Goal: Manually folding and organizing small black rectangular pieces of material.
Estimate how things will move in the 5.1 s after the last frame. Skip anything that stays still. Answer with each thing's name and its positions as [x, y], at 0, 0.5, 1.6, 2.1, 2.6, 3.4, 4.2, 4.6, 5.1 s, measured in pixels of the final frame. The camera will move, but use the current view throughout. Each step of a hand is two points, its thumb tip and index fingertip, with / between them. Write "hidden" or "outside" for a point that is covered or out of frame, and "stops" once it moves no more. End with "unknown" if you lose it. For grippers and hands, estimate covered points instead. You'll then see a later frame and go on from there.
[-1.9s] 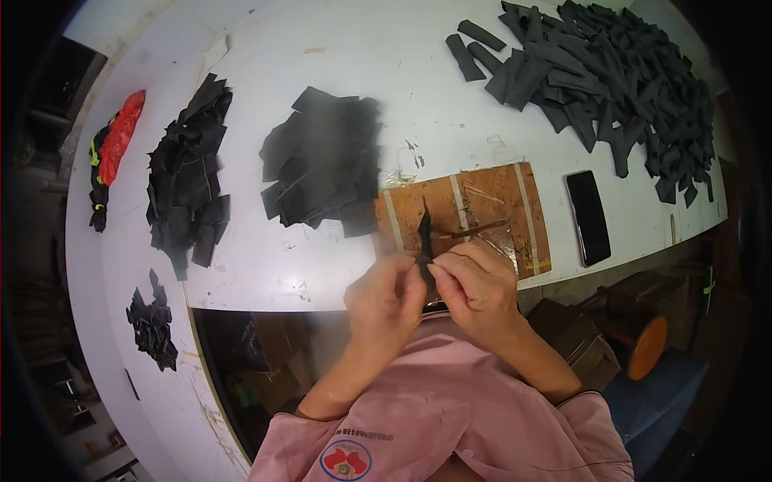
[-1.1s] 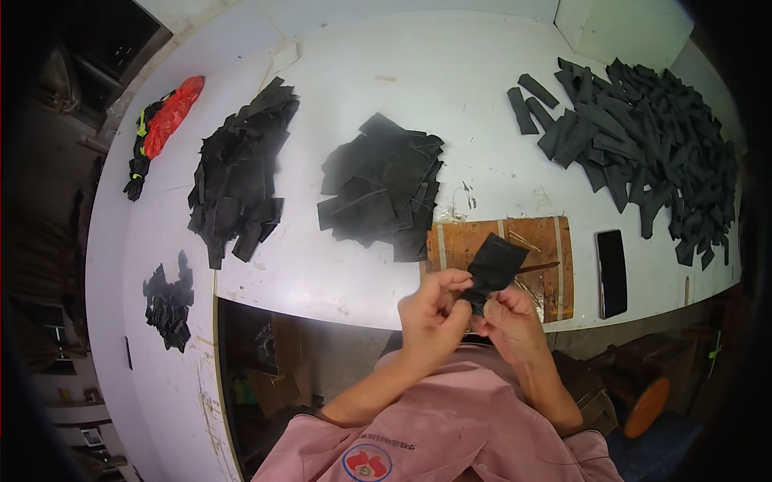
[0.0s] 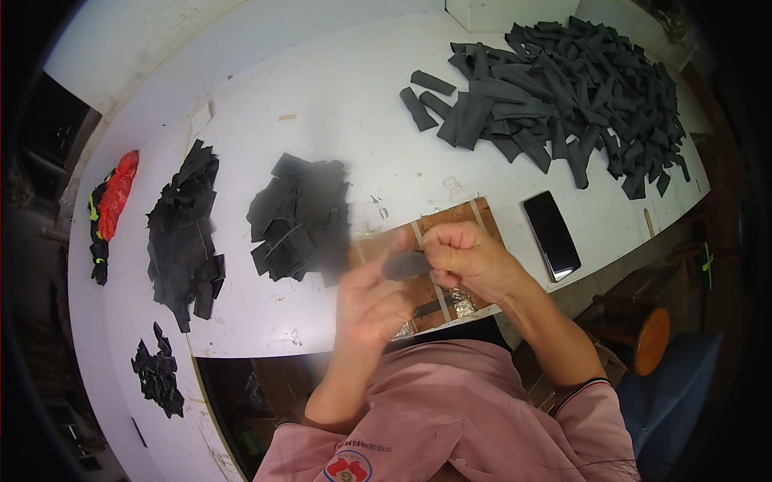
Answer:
brown wooden stick: hidden hidden hidden hidden [481, 187] [437, 267] [432, 261] [433, 265] [429, 267]
black fabric piece: [405, 265] [412, 271] [415, 276] [404, 273] [547, 83] hidden hidden hidden hidden
black fabric piece: hidden hidden hidden hidden [305, 239] [363, 310] [356, 289] [354, 283] [364, 299]
left hand: [382, 256]/[405, 229] [406, 280]/[401, 264] [420, 279]/[421, 260] [376, 270]/[378, 263] [308, 252]/[287, 231] [351, 329]/[345, 322] [343, 324]/[341, 320] [348, 312]/[343, 309] [356, 309]/[348, 292]
right hand: [423, 247]/[429, 264] [422, 262]/[429, 246] [426, 283]/[435, 273] [419, 286]/[439, 280] [504, 143]/[473, 168] [368, 308]/[376, 303] [379, 323]/[375, 294] [368, 308]/[364, 301] [369, 311]/[372, 314]

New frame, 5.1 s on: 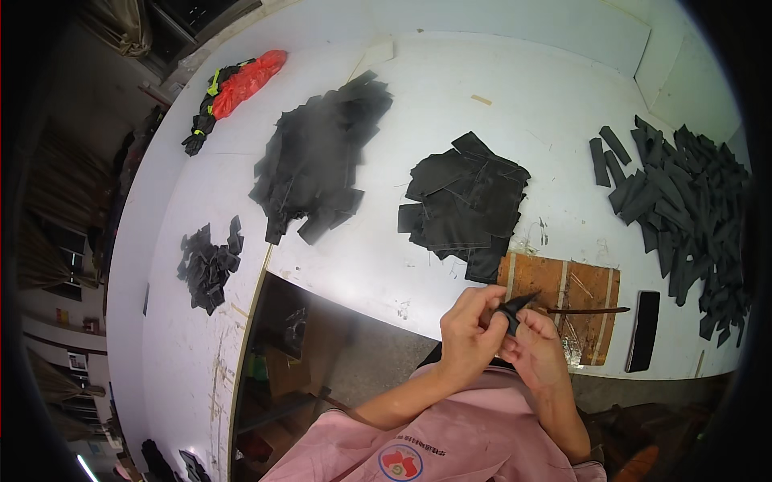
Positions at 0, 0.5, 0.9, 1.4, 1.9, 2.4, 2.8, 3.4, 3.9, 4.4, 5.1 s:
brown wooden stick: [586, 311] [584, 309] [594, 312] hidden hidden hidden hidden hidden [620, 282] [583, 309] [589, 314]
black fabric piece: [515, 310] [520, 390] [569, 354] [573, 304] [588, 307] [588, 315] [579, 311] [565, 306] hidden hidden hidden
black fabric piece: hidden hidden hidden hidden hidden hidden hidden hidden [482, 185] [534, 299] [536, 290]
left hand: [499, 314]/[504, 296] [498, 414]/[560, 375] [555, 344]/[571, 332] [558, 289]/[582, 278] [583, 313]/[588, 298] [596, 326]/[601, 313] [588, 325]/[598, 312] [577, 304]/[578, 297] [488, 203]/[478, 194] [530, 281]/[528, 274] [501, 322]/[502, 310]
right hand: [518, 324]/[515, 327] [532, 370]/[528, 366] [583, 346]/[590, 344] [590, 297]/[585, 307] [595, 310]/[602, 300] [574, 326]/[580, 324] [562, 319]/[566, 316] [558, 323]/[569, 323] [619, 290]/[599, 305] [528, 306]/[515, 298] [533, 295]/[525, 289]

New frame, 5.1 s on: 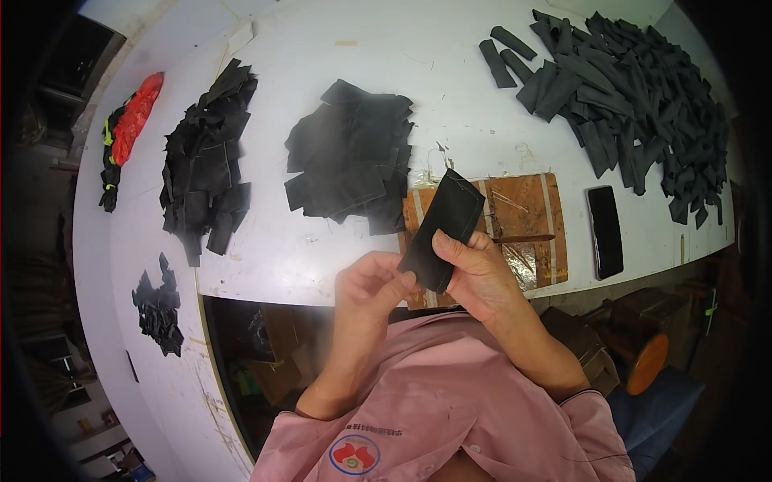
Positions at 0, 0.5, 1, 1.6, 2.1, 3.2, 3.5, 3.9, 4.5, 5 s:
black fabric piece: [443, 229] [444, 230] [441, 229] [413, 241] [401, 257] [501, 295] [512, 303] [505, 237] [524, 244] [538, 211]
right hand: [442, 236]/[432, 231] [444, 234]/[435, 231] [440, 234]/[431, 235] [425, 281]/[433, 261] [421, 275]/[421, 270] [504, 290]/[512, 289] [524, 291]/[535, 291] [528, 211]/[522, 234] [521, 213]/[510, 216] [512, 203]/[496, 195]

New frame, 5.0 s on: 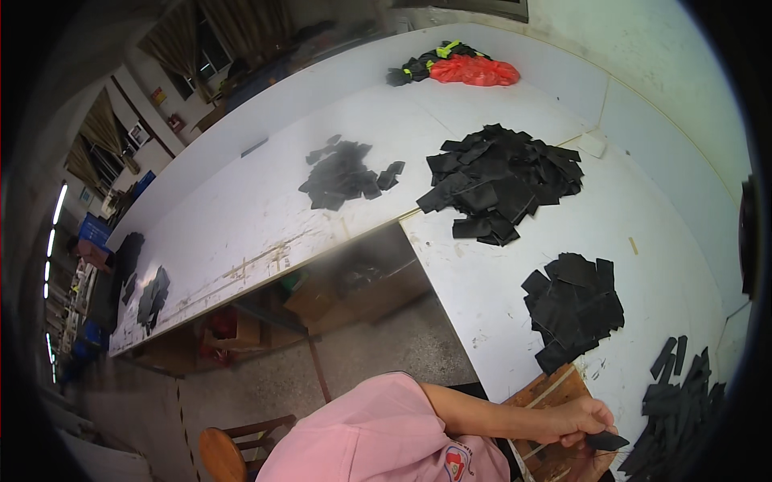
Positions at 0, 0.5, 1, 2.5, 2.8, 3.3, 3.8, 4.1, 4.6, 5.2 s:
brown wooden stick: hidden hidden hidden hidden hidden [558, 442] [584, 433] [588, 442] stops
black fabric piece: [606, 441] [613, 455] [593, 437] [589, 426] [590, 425] hidden hidden hidden hidden hidden
black fabric piece: [604, 271] [604, 271] [604, 271] [604, 271] [604, 271] [594, 275] [561, 412] [555, 417] stops
left hand: [603, 427]/[610, 426] [607, 441]/[612, 435] [598, 451]/[609, 446] [604, 419]/[609, 414] [600, 400]/[602, 402] [593, 264]/[591, 254] [541, 407]/[549, 411] [534, 407]/[542, 395] [534, 410]/[536, 407] [537, 405]/[540, 403]
right hand: [605, 425]/[601, 415] [595, 452]/[609, 443] [575, 449]/[586, 445] [569, 435]/[574, 442] [576, 436]/[576, 445] [577, 457]/[559, 457] [579, 423]/[560, 408] [565, 413]/[564, 404] [563, 412]/[557, 408] [562, 410]/[552, 406]

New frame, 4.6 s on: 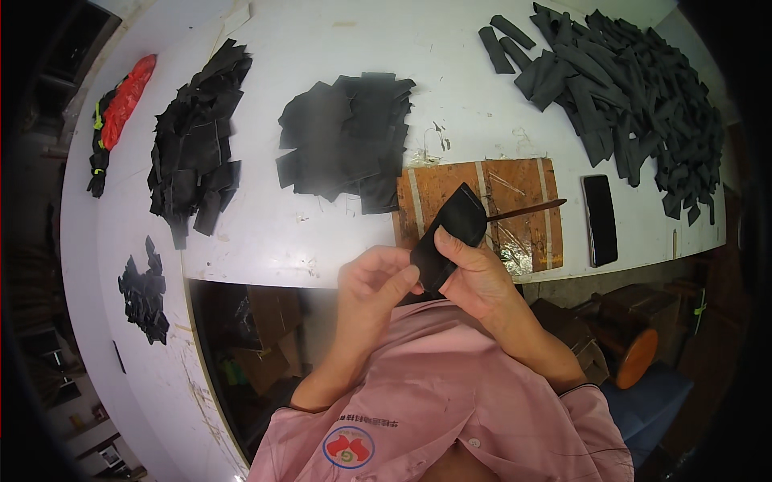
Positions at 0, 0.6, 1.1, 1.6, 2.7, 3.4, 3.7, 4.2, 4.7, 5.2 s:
brown wooden stick: [525, 210] [524, 212] [527, 207] hidden [462, 200] [488, 208] [501, 212] [517, 210] hidden hidden
black fabric piece: [450, 236] [445, 237] [443, 232] [419, 260] [458, 220] [478, 256] [470, 266] [516, 291] [564, 245] [538, 233]
left hand: [413, 270]/[414, 261] [404, 267]/[409, 257] [408, 265]/[407, 255] [403, 271]/[399, 277] [393, 228]/[390, 217] [435, 261]/[435, 229] [433, 261]/[425, 235] [487, 295]/[498, 268] [496, 230]/[545, 166] [520, 223]/[516, 182]
right hand: [446, 230]/[436, 232] [440, 231]/[428, 239] [432, 230]/[428, 230] [420, 289]/[432, 265] [420, 245]/[422, 264] [479, 271]/[484, 268] [475, 258]/[477, 258] [514, 279]/[523, 276] [568, 198]/[558, 218] [517, 186]/[518, 205]

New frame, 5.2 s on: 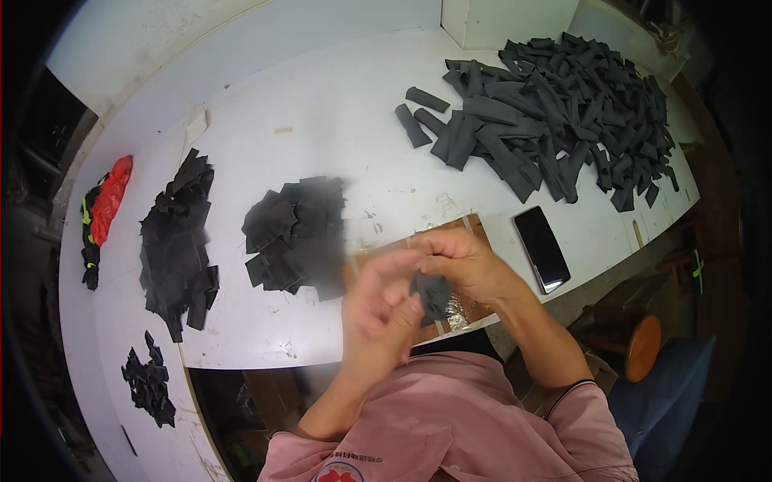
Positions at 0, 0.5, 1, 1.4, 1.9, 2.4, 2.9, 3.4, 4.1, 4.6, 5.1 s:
black fabric piece: [431, 295] [417, 295] [386, 282] [425, 286] [437, 288] [440, 284] [397, 293] [418, 291] [475, 201] stops
black fabric piece: hidden hidden hidden hidden hidden hidden hidden hidden [337, 265] [378, 309] [375, 310]
left hand: [418, 289]/[416, 256] [413, 295]/[408, 265] [386, 285]/[393, 278] [439, 283]/[434, 269] [447, 293]/[442, 279] [432, 283]/[430, 270] [358, 288]/[373, 276] [331, 233]/[332, 227] [316, 279]/[323, 274] [359, 332]/[364, 332] [362, 322]/[361, 320]
right hand: [420, 257]/[426, 272] [416, 265]/[424, 279] [413, 292]/[431, 276] [421, 292]/[426, 278] [418, 295]/[415, 280] [421, 297]/[422, 280] [410, 301]/[429, 294] [432, 287]/[446, 287] [358, 314]/[363, 308] [381, 319]/[386, 306] [394, 318]/[392, 311]

